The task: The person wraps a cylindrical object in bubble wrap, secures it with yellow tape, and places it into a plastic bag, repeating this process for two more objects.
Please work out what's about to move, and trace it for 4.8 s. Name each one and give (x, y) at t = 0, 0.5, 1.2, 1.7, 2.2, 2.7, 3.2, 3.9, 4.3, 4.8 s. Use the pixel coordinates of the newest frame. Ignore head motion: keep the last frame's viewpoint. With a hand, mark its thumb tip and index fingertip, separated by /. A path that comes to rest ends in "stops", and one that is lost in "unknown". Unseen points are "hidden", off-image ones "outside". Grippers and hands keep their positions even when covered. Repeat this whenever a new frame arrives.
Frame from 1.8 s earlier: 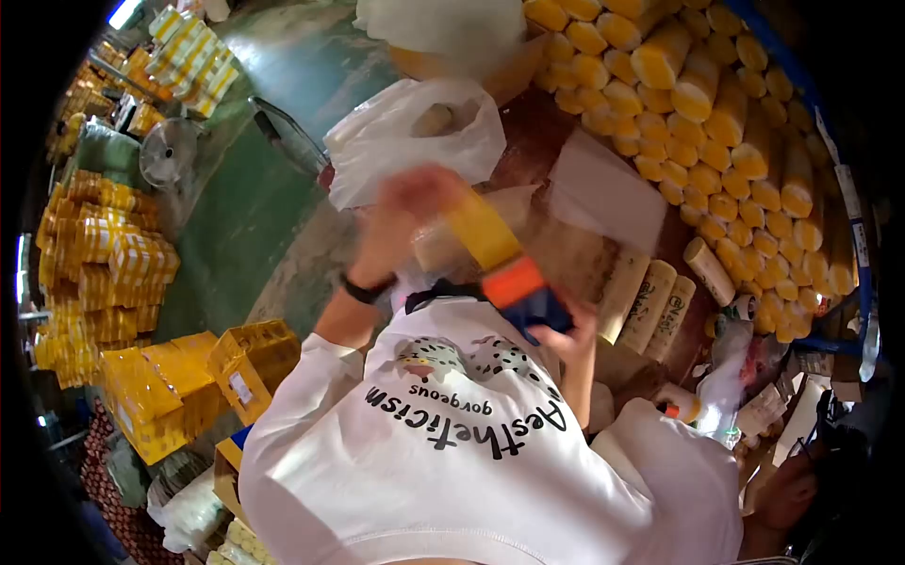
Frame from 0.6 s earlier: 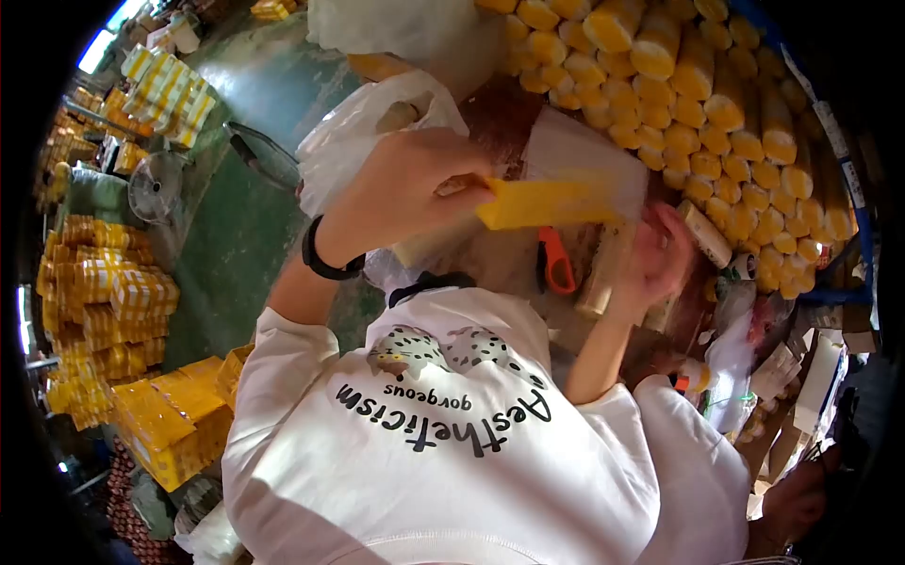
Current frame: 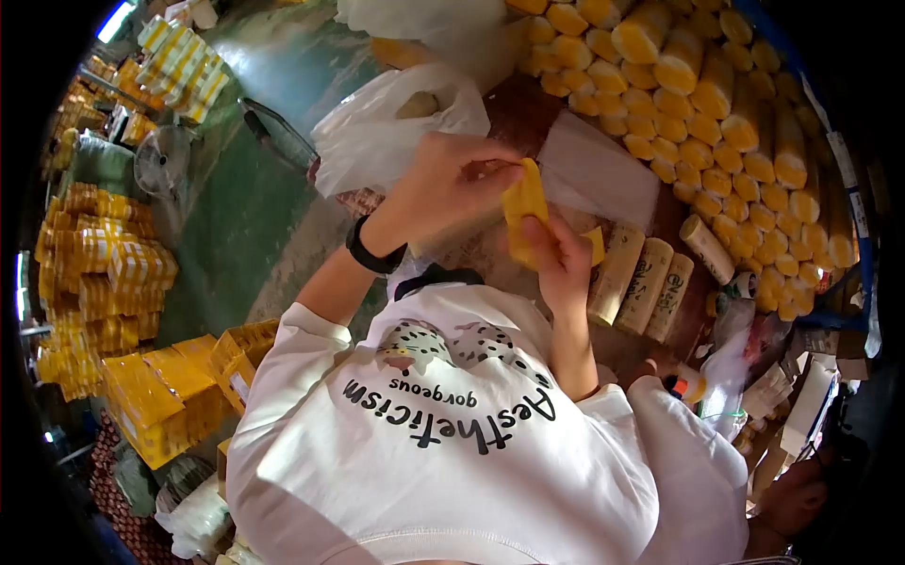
bubble-wrapped bamboo cylinder: (445, 246) (445, 246) (457, 207) (457, 205) (461, 200) (455, 214) (457, 215) (457, 207) stops
strip of yellow tape: (527, 212) (620, 252) (536, 158) (505, 141) (511, 142) (526, 186) (547, 206) (536, 210) (499, 191) (495, 190)
left hand: (515, 175)/(509, 164) (489, 184)/(485, 142) (439, 204)/(450, 189) (452, 221)/(457, 193) (472, 189)/(473, 178) (486, 214)/(489, 206) (491, 225)/(493, 210) (484, 218)/(503, 206) (482, 222)/(495, 211) (485, 219)/(500, 197)
right hand: (520, 230)/(521, 209) (620, 242)/(613, 233) (529, 178)/(543, 148) (515, 158)/(513, 130) (514, 153)/(511, 128) (529, 194)/(529, 172) (548, 204)/(549, 186) (539, 199)/(533, 202) (504, 189)/(505, 202) (502, 187)/(512, 199)

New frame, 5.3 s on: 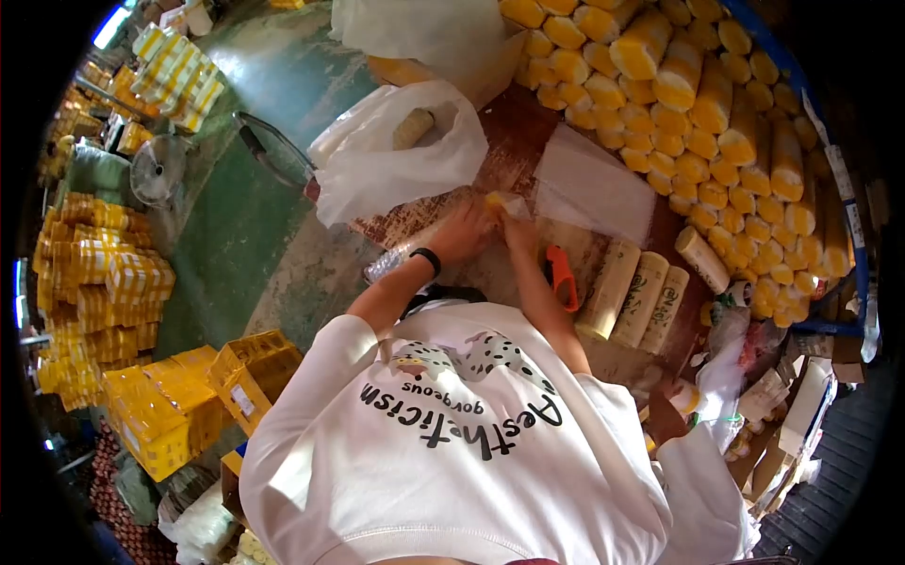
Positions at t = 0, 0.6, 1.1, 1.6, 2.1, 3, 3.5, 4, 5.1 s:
bubble-wrapped bamboo cylinder: (450, 229) (456, 232) (455, 232) (448, 228) (441, 248) (434, 246) (433, 246) (448, 231) (446, 227)
strip of yellow tape: (493, 203) (505, 228) (498, 228) (492, 216) (483, 242) (492, 250) (491, 269) (491, 232) (487, 245)
left hand: (485, 240)/(491, 209) (485, 249)/(488, 200) (478, 249)/(488, 198) (469, 226)/(482, 191) (465, 262)/(472, 213) (465, 252)/(483, 213) (461, 257)/(491, 223) (471, 251)/(490, 206) (462, 253)/(487, 201)
right hand: (497, 206)/(507, 224) (502, 229)/(497, 238) (500, 234)/(501, 236) (496, 222)/(502, 228) (489, 245)/(486, 250) (504, 249)/(489, 252) (499, 288)/(490, 286) (487, 318)/(478, 319) (498, 281)/(498, 280)

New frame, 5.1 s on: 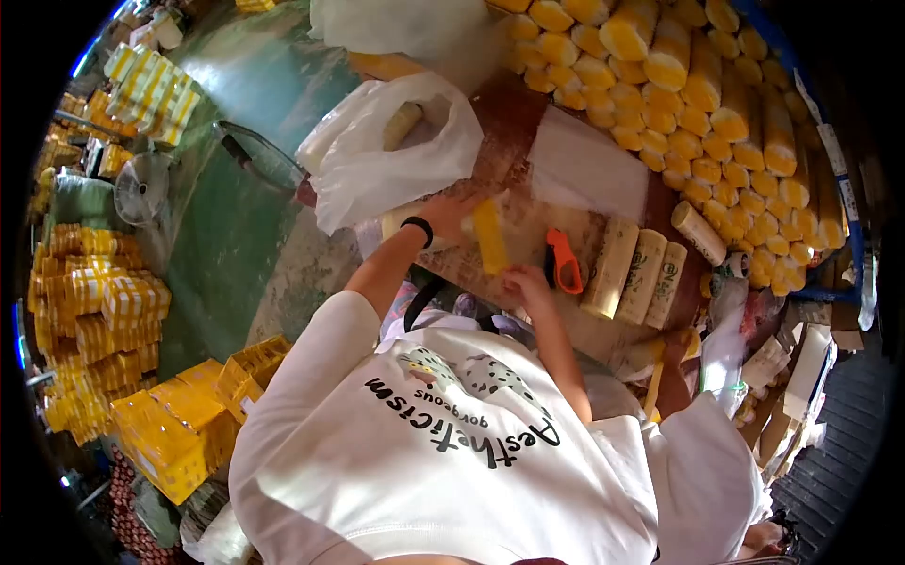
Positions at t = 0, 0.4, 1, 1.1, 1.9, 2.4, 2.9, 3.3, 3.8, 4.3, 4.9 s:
strip of yellow tape: (489, 236) (489, 235) (486, 246) (487, 248) (489, 251) (486, 247) (484, 262) (483, 245) (486, 218) (474, 205) (476, 214)
left hand: (465, 246)/(486, 192) (460, 235)/(485, 192) (473, 266)/(480, 258) (475, 270)/(483, 260) (481, 276)/(483, 275) (480, 280)/(481, 274) (482, 279)/(483, 276) (480, 263)/(481, 264) (481, 235)/(479, 238) (478, 228)/(470, 232) (448, 226)/(452, 188)
right hand: (503, 271)/(503, 270) (509, 265)/(509, 262) (503, 282)/(503, 286) (503, 285)/(505, 289) (509, 280)/(503, 284) (511, 263)/(514, 256) (469, 244)/(456, 212) (463, 222)/(461, 191) (464, 209)/(454, 187) (471, 201)/(463, 182) (490, 229)/(472, 216)

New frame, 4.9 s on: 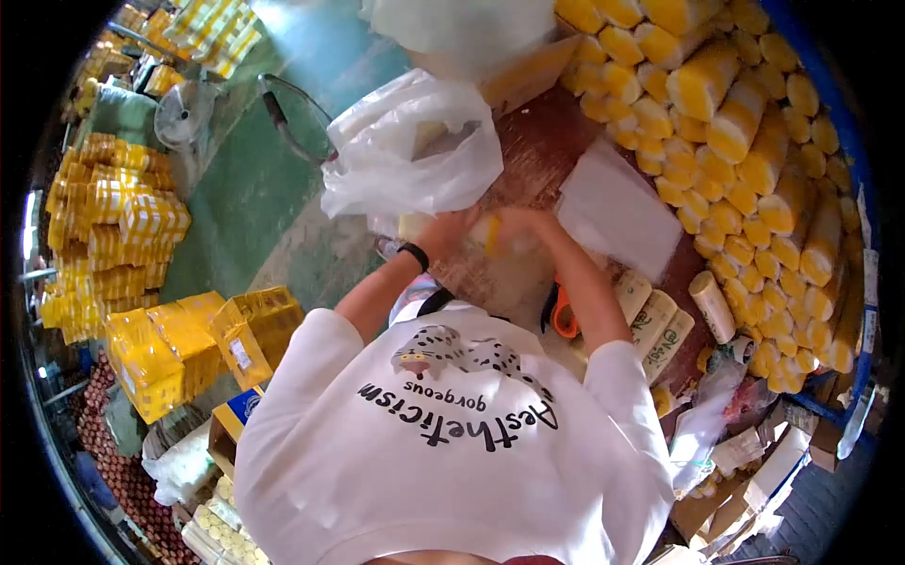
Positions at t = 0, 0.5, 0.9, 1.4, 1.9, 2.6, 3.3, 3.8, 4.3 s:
orange and blue tape dispenser: (561, 311) (561, 311) (562, 302) (528, 302) (515, 302) (504, 279) stops
bubble-wrapped bamboo cylinder: (450, 229) (474, 222) (461, 240) (451, 255) (451, 255) (462, 229) (473, 218) (464, 233) (454, 219)
strip of yellow tape: (492, 233) (507, 221) (506, 243) hidden hidden hidden hidden hidden hidden
left hand: (461, 238)/(474, 202) (477, 248)/(494, 207) (481, 267)/(486, 220) (496, 317)/(511, 293) (526, 209)/(522, 208) (501, 210)/(503, 187) (485, 241)/(499, 201) (479, 257)/(499, 208) (469, 242)/(487, 198)
right hand: (502, 252)/(489, 232) (504, 249)/(518, 214) (546, 323)/(561, 319) (542, 315)/(547, 303) (515, 319)/(517, 315) (501, 289)/(501, 299) (499, 285)/(506, 285) (503, 278)/(512, 298) (498, 283)/(512, 294)

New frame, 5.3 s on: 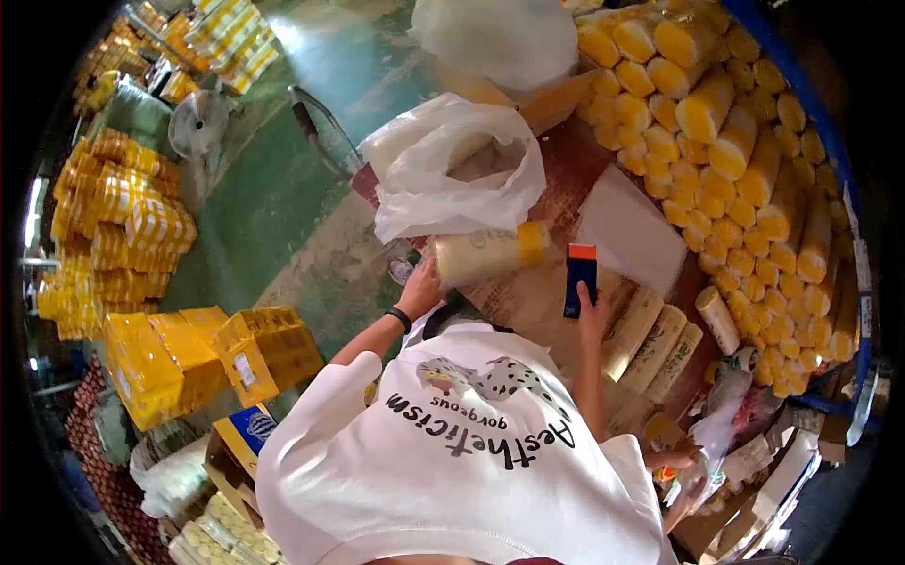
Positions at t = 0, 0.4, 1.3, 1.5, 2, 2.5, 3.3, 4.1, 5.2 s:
orange and blue tape dispenser: (581, 277) (534, 299) (515, 304) (522, 309) (518, 297) (513, 297) (507, 292) (515, 302) (490, 255)
bubble-wrapped bamboo cylinder: (488, 253) (503, 254) (510, 248) (510, 248) (515, 246) (515, 245) (515, 231) (514, 245) (508, 224)
left hand: (449, 287)/(450, 263) (457, 288)/(461, 272) (489, 237)/(501, 260) (500, 266)/(503, 273) (482, 218)/(484, 211) (471, 245)/(478, 218) (480, 266)/(478, 233) (471, 278)/(476, 237) (464, 258)/(459, 227)
right hand: (581, 283)/(583, 291) (542, 319)/(551, 299) (530, 322)/(537, 310) (534, 327)/(540, 317) (527, 311)/(530, 316) (519, 304)/(521, 310) (513, 299)/(518, 307) (517, 298)/(529, 305) (495, 248)/(512, 262)

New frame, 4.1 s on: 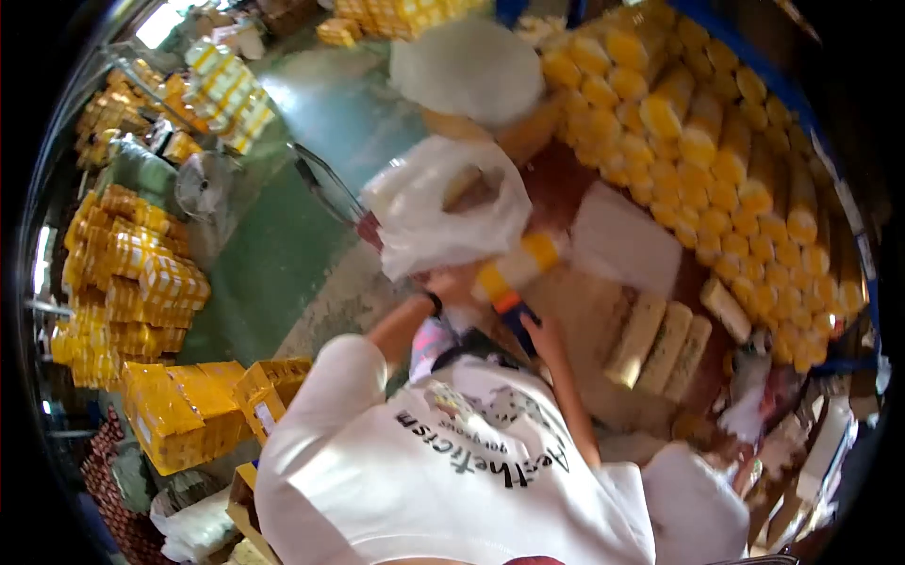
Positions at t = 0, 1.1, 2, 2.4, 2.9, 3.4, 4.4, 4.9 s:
orange and blue tape dispenser: (518, 319) (490, 278) (512, 327) (487, 290) (492, 304) (582, 306) stops
bubble-wrapped bamboo cylinder: (512, 268) (503, 249) (500, 276) (491, 259) (488, 264) (496, 276) (503, 280) (500, 291)
left hand: (476, 305)/(475, 267) (467, 287)/(458, 258) (475, 320)/(463, 281) (467, 304)/(452, 257) (461, 298)/(449, 260) (458, 320)/(460, 295) (456, 338)/(457, 339) (458, 306)/(458, 295)
right hand: (520, 316)/(533, 322) (493, 272)/(511, 283) (517, 326)/(533, 335) (490, 286)/(505, 294) (491, 300)/(506, 306) (581, 311)/(593, 310) (458, 309)/(451, 303) (539, 254)/(528, 244)

